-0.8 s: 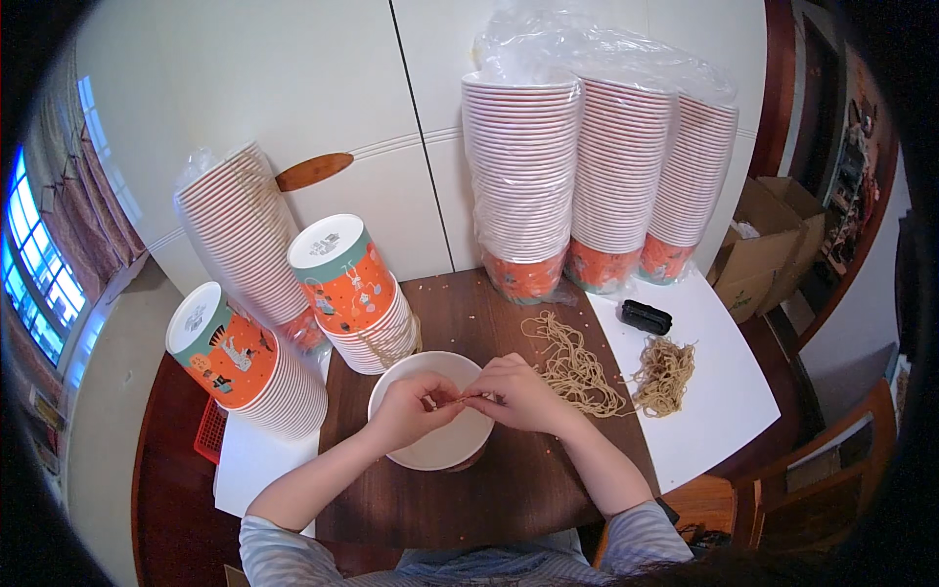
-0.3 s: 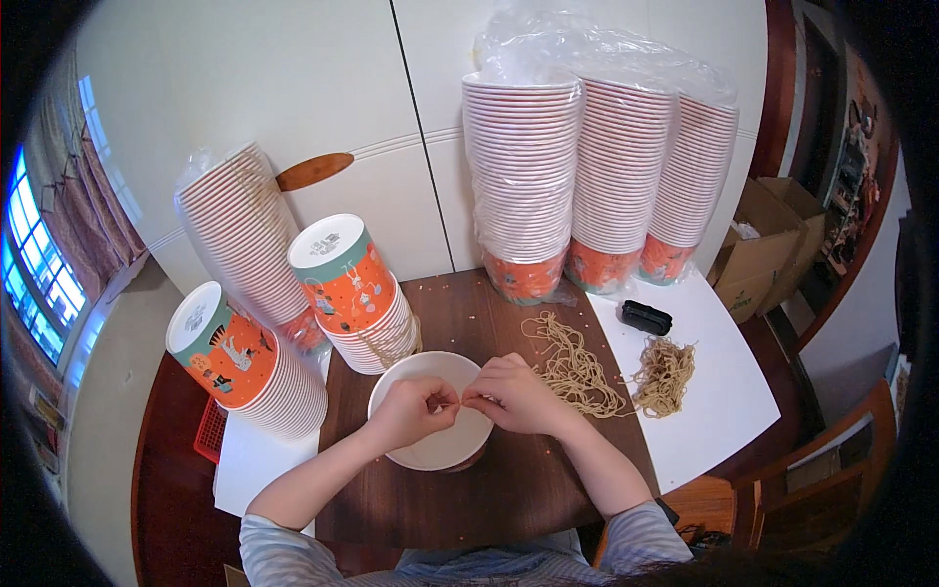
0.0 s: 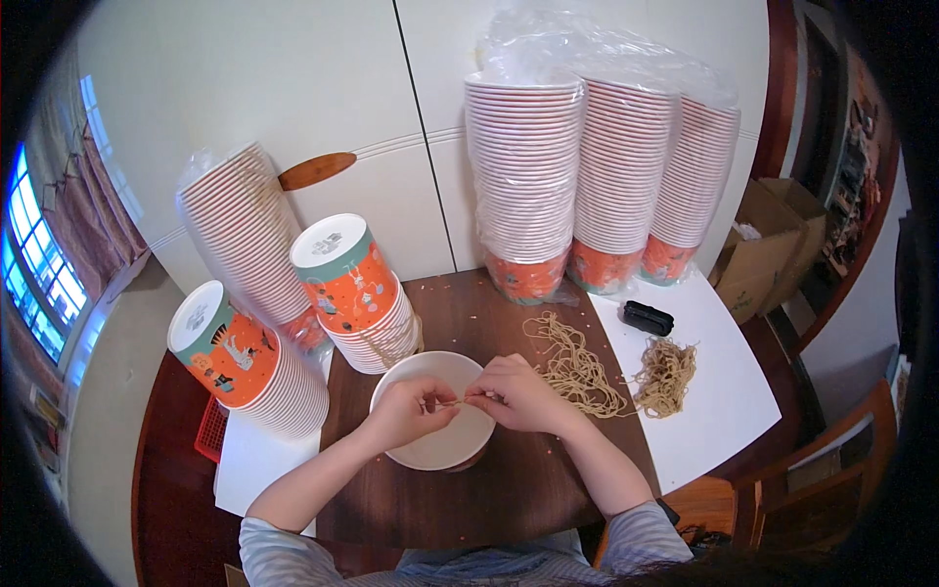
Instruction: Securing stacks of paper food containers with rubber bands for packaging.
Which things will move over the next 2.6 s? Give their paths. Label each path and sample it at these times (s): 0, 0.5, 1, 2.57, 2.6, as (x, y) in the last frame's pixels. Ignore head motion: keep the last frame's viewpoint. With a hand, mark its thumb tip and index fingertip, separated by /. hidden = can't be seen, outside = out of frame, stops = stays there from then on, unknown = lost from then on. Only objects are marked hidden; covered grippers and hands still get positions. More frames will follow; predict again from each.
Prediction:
piece of tan twine: (456, 402) (459, 400) (458, 402) (470, 435) (470, 434)
left hand: (452, 411)/(448, 401) (448, 407)/(446, 405) (449, 410)/(449, 410) (484, 455)/(481, 449) (484, 455)/(481, 448)
right hand: (474, 402)/(471, 397) (475, 397)/(473, 393) (478, 395)/(473, 391) (505, 417)/(498, 422) (507, 416)/(500, 421)

